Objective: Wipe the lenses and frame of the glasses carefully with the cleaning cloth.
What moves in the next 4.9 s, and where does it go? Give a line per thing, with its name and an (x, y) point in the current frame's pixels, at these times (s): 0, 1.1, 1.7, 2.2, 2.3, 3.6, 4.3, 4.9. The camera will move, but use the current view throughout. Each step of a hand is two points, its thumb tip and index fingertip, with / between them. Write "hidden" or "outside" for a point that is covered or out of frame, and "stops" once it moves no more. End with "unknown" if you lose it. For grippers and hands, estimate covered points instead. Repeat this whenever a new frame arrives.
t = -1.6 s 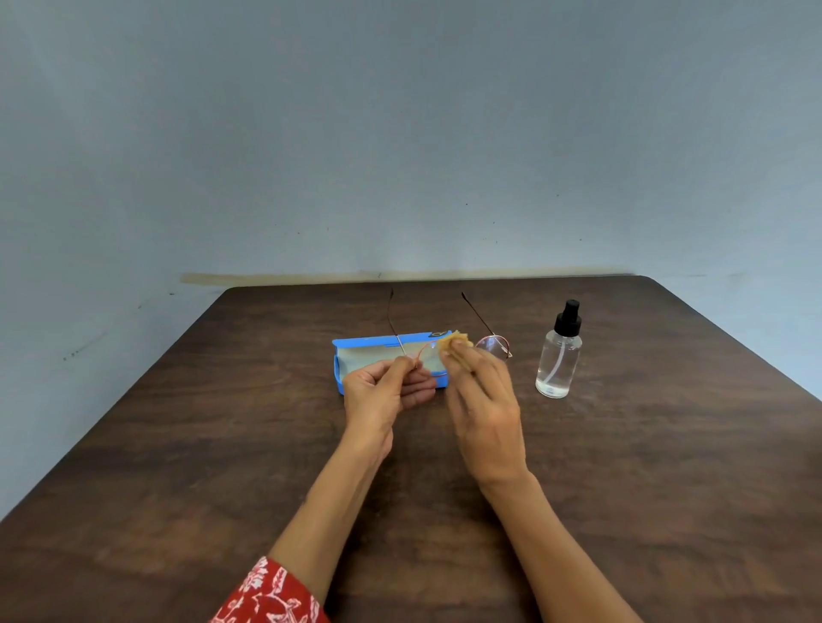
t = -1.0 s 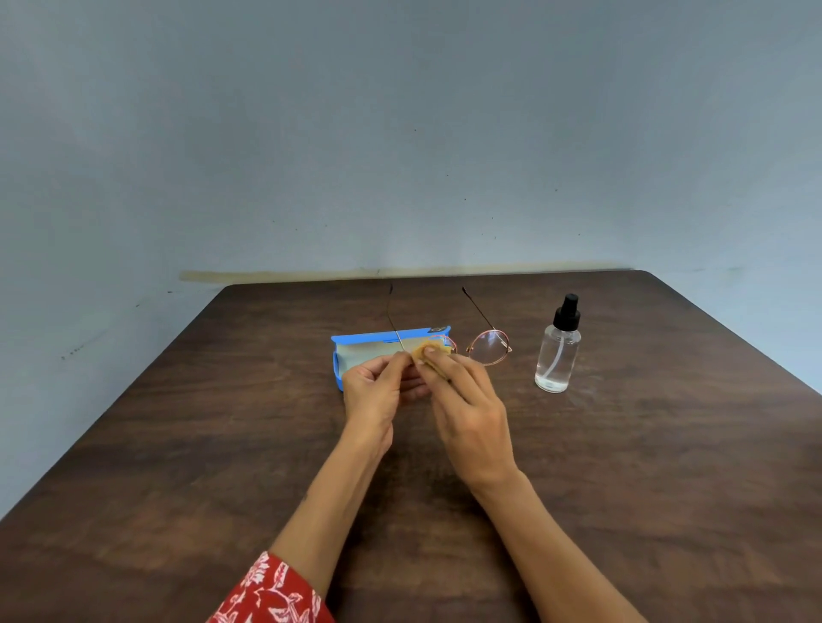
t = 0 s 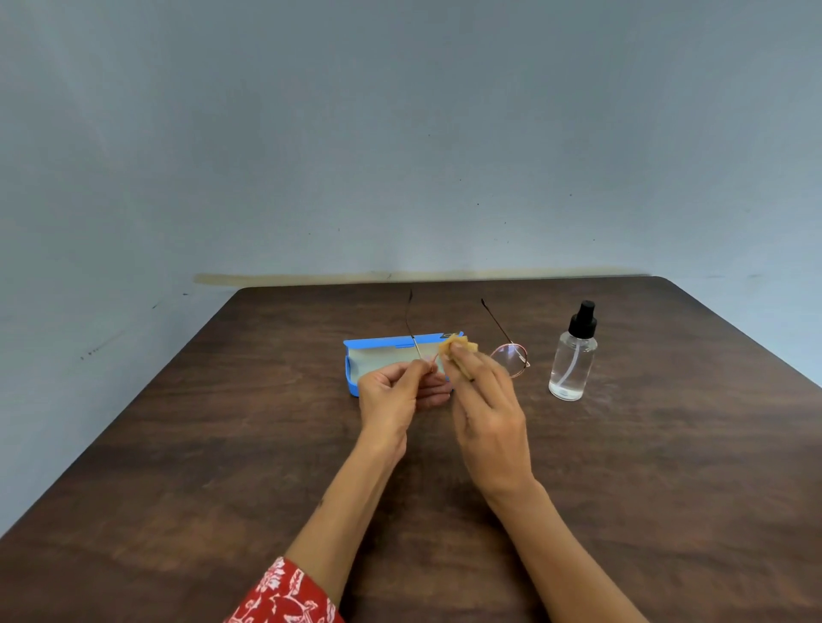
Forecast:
gold wire-frame glasses: (483, 360) (468, 362) (465, 354) (459, 355) stops
yellow cleaning cloth: (456, 346) (436, 364) (472, 355) (464, 349) (497, 346) (472, 351) (503, 345) (470, 352)
left hand: (429, 363)/(440, 368) (420, 362)/(430, 367) (416, 354)/(424, 363) stops
right hand: (462, 372)/(453, 349) (450, 383)/(436, 364) (483, 379)/(472, 356) (478, 382)/(469, 349) (506, 380)/(501, 342) (480, 380)/(479, 345) (506, 373)/(509, 341) (477, 383)/(476, 346)

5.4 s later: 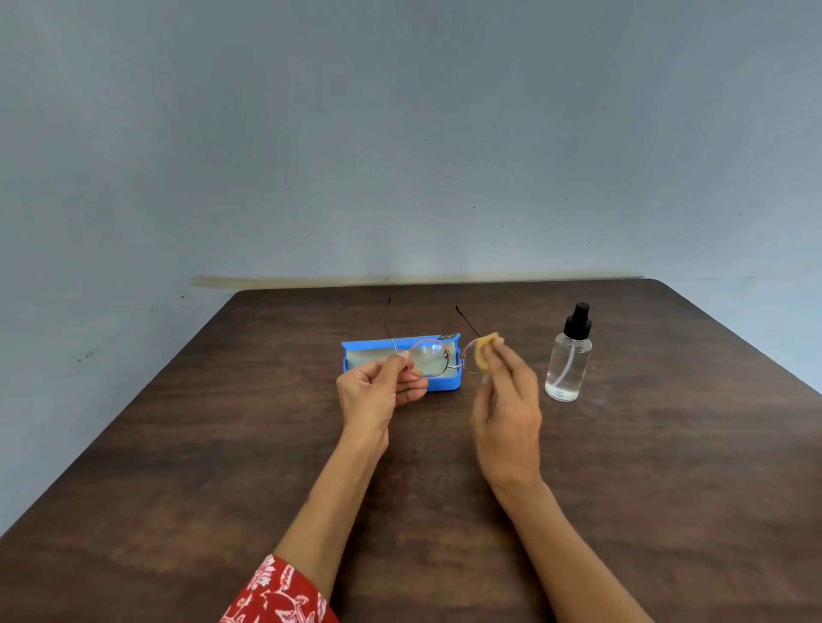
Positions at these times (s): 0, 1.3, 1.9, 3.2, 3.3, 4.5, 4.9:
yellow cleaning cloth: (485, 348) (484, 359) (438, 364) (435, 362) (441, 364) (472, 347) (456, 354)
right hand: (489, 375)/(491, 341) (489, 383)/(492, 351) (451, 393)/(441, 363) (437, 382)/(429, 365) (443, 381)/(436, 367) (476, 372)/(473, 347) (466, 381)/(460, 356)

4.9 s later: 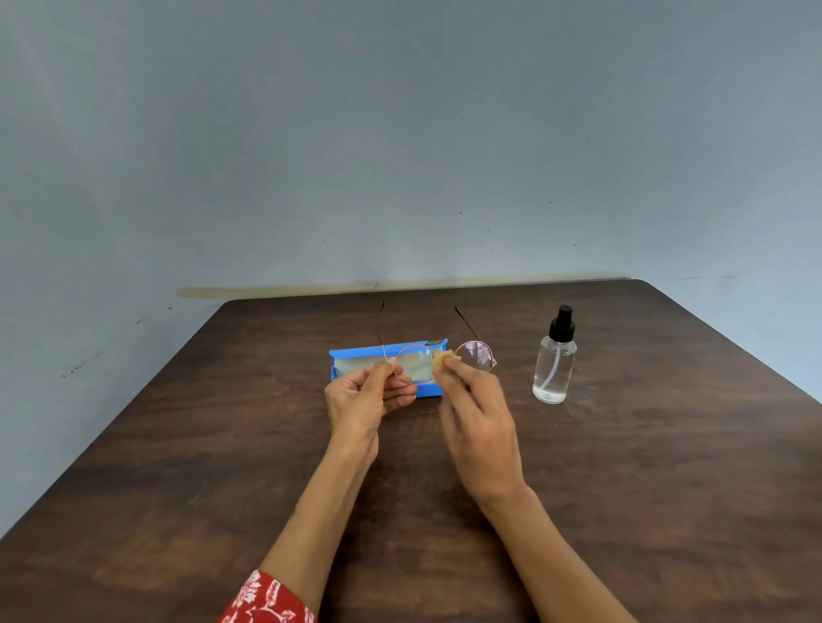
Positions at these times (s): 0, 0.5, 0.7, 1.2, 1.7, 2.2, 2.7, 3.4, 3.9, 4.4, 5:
gold wire-frame glasses: (447, 365) (447, 382) (448, 399) (455, 437) (449, 436) (453, 439) stops
yellow cleaning cloth: (442, 361) (517, 379) (504, 404) (513, 401) (499, 399) (498, 408) (500, 407) (506, 363) (502, 368) (497, 397) (500, 375)
left hand: (394, 362)/(404, 369) (392, 374)/(399, 382) (395, 391)/(403, 398) (408, 432)/(406, 420) (404, 436)/(402, 426) (408, 439)/(406, 425) stops
right hand: (453, 387)/(447, 362) (528, 377)/(522, 359) (505, 396)/(504, 392) (513, 396)/(505, 382) (515, 397)/(505, 377) (500, 400)/(503, 384) (503, 397)/(507, 383) (508, 355)/(511, 343) (506, 359)/(509, 345) (502, 385)/(503, 376) (504, 368)/(505, 355)

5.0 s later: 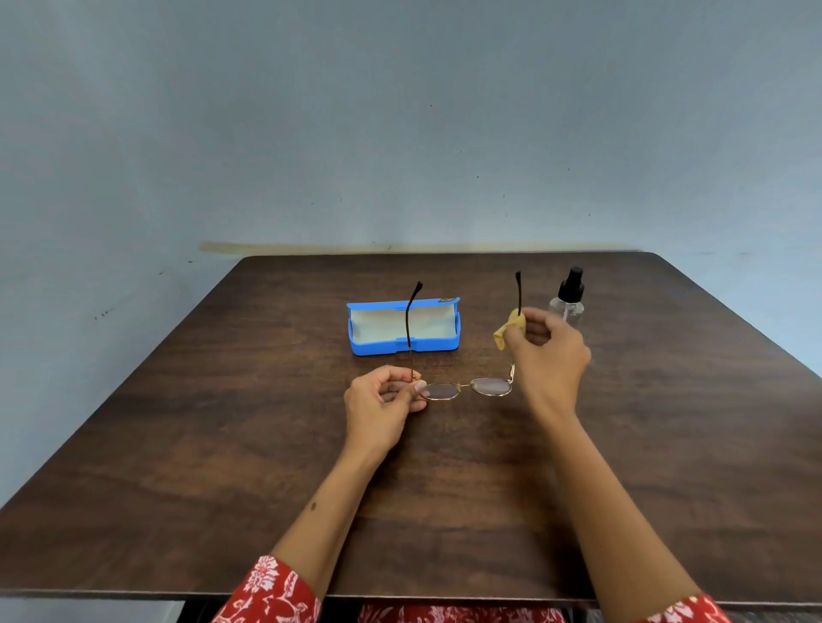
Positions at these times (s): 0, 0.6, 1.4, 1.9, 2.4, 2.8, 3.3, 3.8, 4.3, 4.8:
yellow cleaning cloth: (509, 329) (519, 302) (455, 308) (411, 357) (409, 341) (409, 351) (409, 357) (410, 349) (419, 304) (414, 365)
right hand: (513, 323)/(514, 311) (525, 294)/(528, 279) (449, 319)/(453, 293) (416, 353)/(420, 333) (411, 337)/(415, 317) (410, 346)/(410, 331) (409, 354)/(411, 335) (411, 349)/(412, 330) (420, 304)/(422, 285) (414, 365)/(415, 346)

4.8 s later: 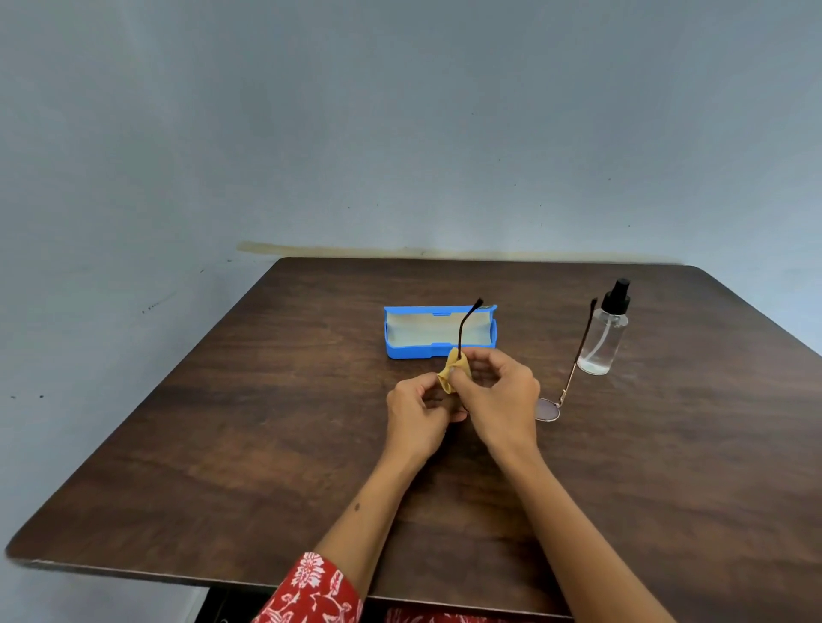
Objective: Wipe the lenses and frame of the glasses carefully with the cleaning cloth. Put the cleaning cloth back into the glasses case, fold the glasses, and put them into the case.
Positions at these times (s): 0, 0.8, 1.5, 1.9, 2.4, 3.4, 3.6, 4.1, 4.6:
gold wire-frame glasses: (507, 402) (505, 405) (510, 400) (556, 394) stops
yellow cleaning cloth: (453, 370) (474, 311) (570, 398) (600, 386) (618, 395) (446, 455) (433, 459) (404, 437) (371, 397)
left hand: (456, 400)/(470, 380) (467, 394)/(467, 388) (467, 391)/(467, 384) (513, 391)/(511, 386) (514, 401)/(498, 376) (434, 446)/(434, 419) (424, 446)/(427, 421) (390, 443)/(386, 443) (336, 402)/(331, 388)
right hand: (454, 370)/(455, 351) (473, 312)/(482, 293) (564, 398)/(566, 385) (598, 378)/(600, 367) (616, 388)/(622, 375) (458, 437)/(444, 420) (448, 438)/(446, 433) (422, 389)/(414, 375) (416, 367)/(418, 380)

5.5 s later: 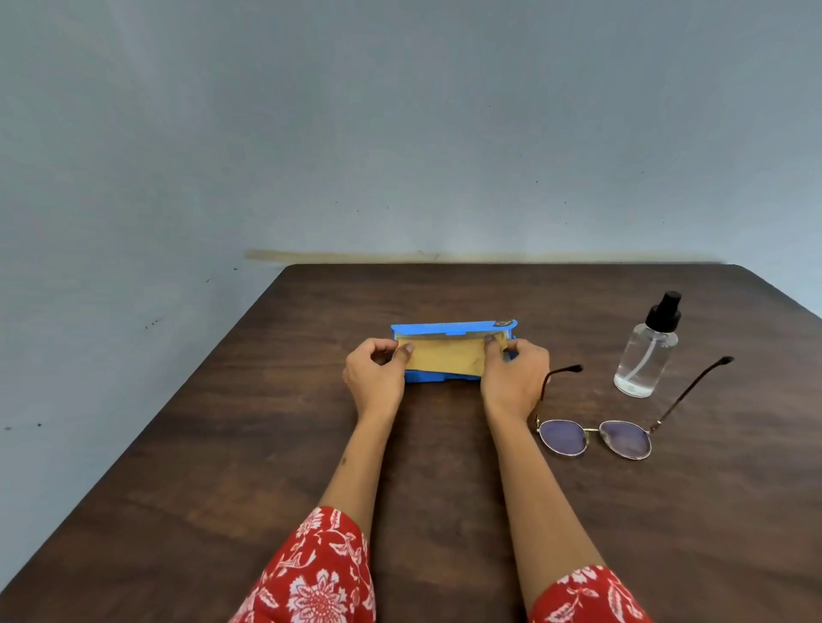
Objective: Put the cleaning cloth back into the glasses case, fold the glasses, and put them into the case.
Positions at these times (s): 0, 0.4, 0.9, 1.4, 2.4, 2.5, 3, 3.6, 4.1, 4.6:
gold wire-frame glasses: (592, 430) (592, 430) (592, 430) (592, 430) (592, 430) (592, 430) (592, 430) (552, 420) (543, 423) (541, 425)
left hand: (408, 342)/(401, 343) (404, 345)/(397, 345) (394, 361)/(399, 353) (399, 355)/(404, 362) (402, 364)/(397, 350) (428, 366)/(421, 354) (539, 425)/(520, 406) (500, 409)/(507, 389) (507, 410)/(511, 403) (496, 419)/(499, 407)
right hand: (493, 334)/(496, 347) (488, 340)/(495, 346) (495, 352)/(498, 345) (495, 341)/(491, 364) (466, 372)/(468, 337) (503, 374)/(506, 335) (679, 418)/(678, 389) (619, 405)/(606, 386) (598, 409)/(612, 404) (585, 421)/(586, 416)

